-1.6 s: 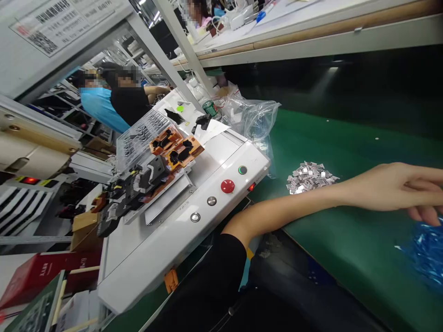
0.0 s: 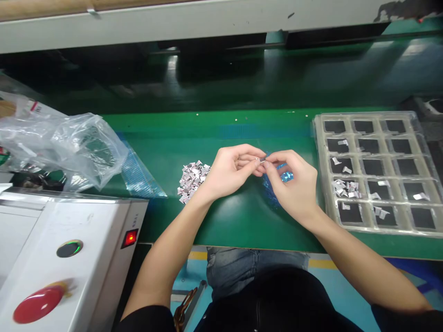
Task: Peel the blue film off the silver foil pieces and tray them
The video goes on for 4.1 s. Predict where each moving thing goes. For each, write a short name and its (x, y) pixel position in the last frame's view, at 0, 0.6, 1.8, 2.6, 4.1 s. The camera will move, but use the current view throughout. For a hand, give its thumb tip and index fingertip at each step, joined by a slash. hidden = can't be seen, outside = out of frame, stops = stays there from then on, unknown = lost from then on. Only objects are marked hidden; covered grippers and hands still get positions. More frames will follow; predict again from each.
left hand: (268, 162)/(267, 158) (265, 164)/(267, 156) (258, 167)/(262, 164) (261, 164)/(262, 162) (267, 160)/(267, 159)

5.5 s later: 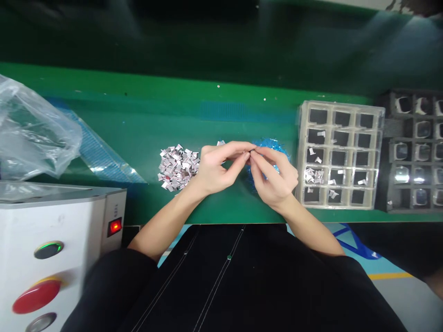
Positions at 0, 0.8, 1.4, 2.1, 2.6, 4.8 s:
left hand: (251, 157)/(258, 149) (251, 155)/(255, 145) (248, 152)/(253, 142) (250, 155)/(258, 144) (248, 150)/(250, 133) (329, 184)/(328, 174)
right hand: (256, 160)/(247, 155) (255, 160)/(246, 152) (252, 162)/(245, 149) (258, 157)/(252, 154) (258, 158)/(253, 156) (228, 174)/(218, 167)

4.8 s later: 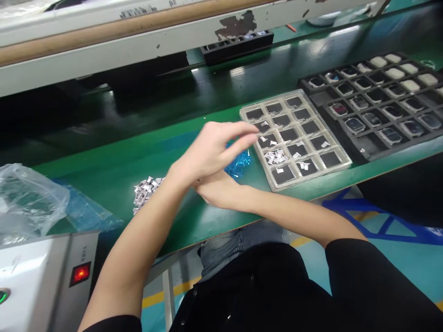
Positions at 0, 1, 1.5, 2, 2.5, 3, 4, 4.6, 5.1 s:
left hand: (256, 140)/(259, 136) (197, 154)/(199, 153) (192, 150)/(194, 153) (190, 150)/(192, 152) (194, 156)/(200, 156) (196, 158)/(202, 157) (191, 153)/(194, 152) (192, 156)/(195, 155) (189, 155)/(192, 156)
right hand: (198, 185)/(187, 182) (199, 151)/(199, 149) (200, 151)/(199, 151) (198, 153)/(196, 152) (203, 154)/(201, 157) (204, 157)/(202, 160) (199, 152)/(197, 152) (198, 153)/(195, 153) (194, 157)/(190, 157)

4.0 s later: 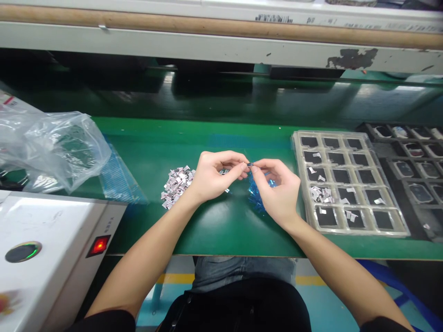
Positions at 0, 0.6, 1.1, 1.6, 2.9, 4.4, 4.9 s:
small silver foil piece: (250, 165) (248, 164) (248, 166) (256, 174) (251, 170) (247, 164) (254, 168)
left hand: (249, 167)/(249, 165) (247, 168)/(250, 169) (247, 168)/(249, 170) (254, 176)/(260, 173) (250, 172)/(257, 168) (247, 168)/(254, 163) (254, 172)/(258, 169)
right hand: (255, 168)/(253, 167) (254, 168)/(252, 168) (253, 172)/(251, 172) (257, 179)/(264, 172) (253, 186)/(250, 176) (250, 186)/(249, 171) (262, 174)/(260, 172)

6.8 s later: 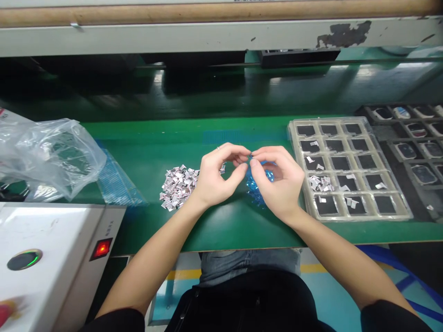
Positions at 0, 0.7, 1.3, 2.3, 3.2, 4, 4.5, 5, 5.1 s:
small silver foil piece: (249, 158) (242, 163) (242, 162) (242, 163) (242, 162) (230, 146) (237, 148) hidden hidden
left hand: (248, 165)/(252, 157) (238, 165)/(240, 168) (236, 164)/(238, 167) (240, 164)/(241, 166) (240, 162)/(241, 164) (228, 148)/(228, 150) (233, 149)/(234, 149) (334, 171)/(323, 174) (342, 172)/(332, 175)
right hand: (255, 160)/(253, 166) (248, 165)/(244, 173) (248, 166)/(245, 174) (248, 165)/(245, 171) (249, 165)/(246, 172) (254, 160)/(254, 164) (239, 176)/(229, 168) (227, 189)/(223, 187) (227, 190)/(223, 188)

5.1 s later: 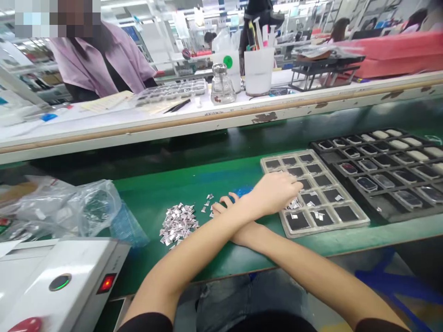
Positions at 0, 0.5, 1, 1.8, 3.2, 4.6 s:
left hand: (294, 189)/(291, 193) (307, 200)/(308, 200) (248, 185)/(257, 184) (217, 191)/(223, 190) (221, 197)/(227, 198) (220, 193)/(223, 192)
right hand: (217, 220)/(214, 219) (215, 220)/(216, 215) (217, 215)/(212, 210) (222, 208)/(221, 212) (227, 196)/(227, 199) (227, 196)/(220, 196)

